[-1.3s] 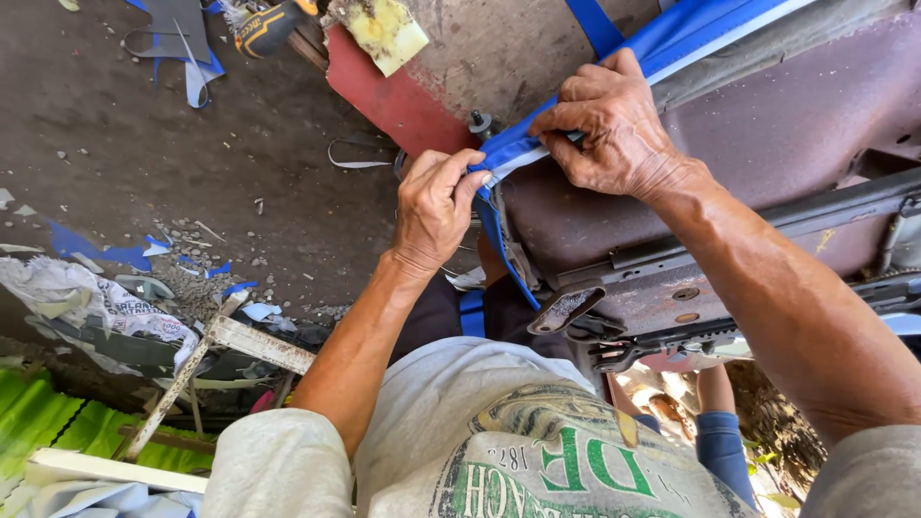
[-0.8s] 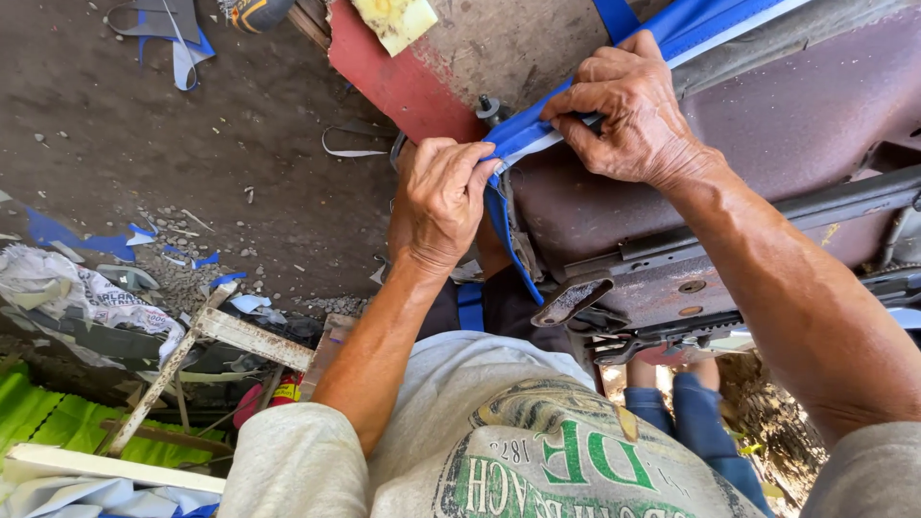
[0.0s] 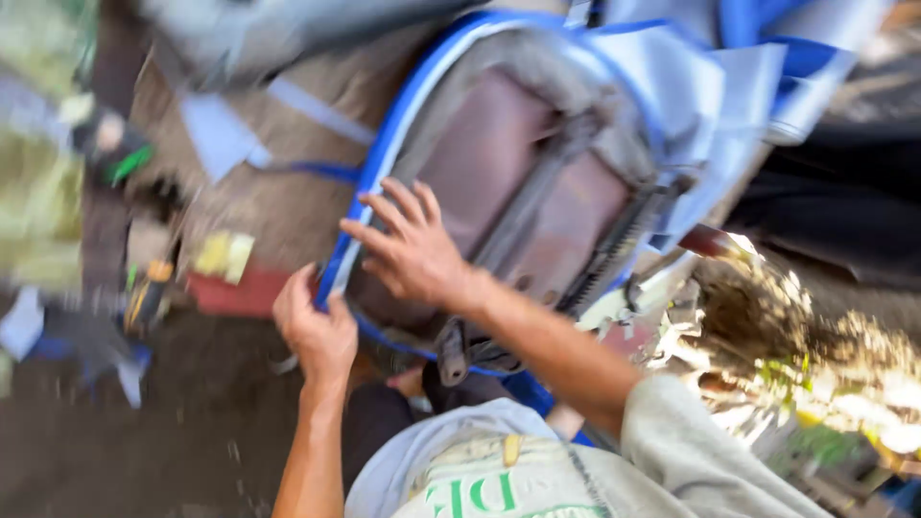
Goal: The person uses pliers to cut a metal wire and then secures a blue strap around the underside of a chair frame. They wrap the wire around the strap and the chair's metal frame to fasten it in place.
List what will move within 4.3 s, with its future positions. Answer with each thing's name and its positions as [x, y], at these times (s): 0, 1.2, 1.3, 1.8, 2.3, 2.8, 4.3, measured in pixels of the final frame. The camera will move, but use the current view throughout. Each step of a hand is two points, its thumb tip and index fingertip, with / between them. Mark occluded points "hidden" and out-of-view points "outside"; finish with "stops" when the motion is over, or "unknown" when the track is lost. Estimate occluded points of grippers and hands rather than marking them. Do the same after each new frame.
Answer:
car seat with brown metal base and blue cover: [511, 194] [523, 218] stops
left hand: [338, 292]/[314, 270] [477, 200]/[446, 172] [476, 203]/[449, 174] [475, 206]/[450, 178] [481, 205]/[461, 179] [473, 207]/[450, 181] [470, 213]/[448, 186]
right hand: [370, 262]/[354, 228] [581, 350]/[584, 349] [577, 344]/[579, 346] [571, 337]/[564, 340] stops

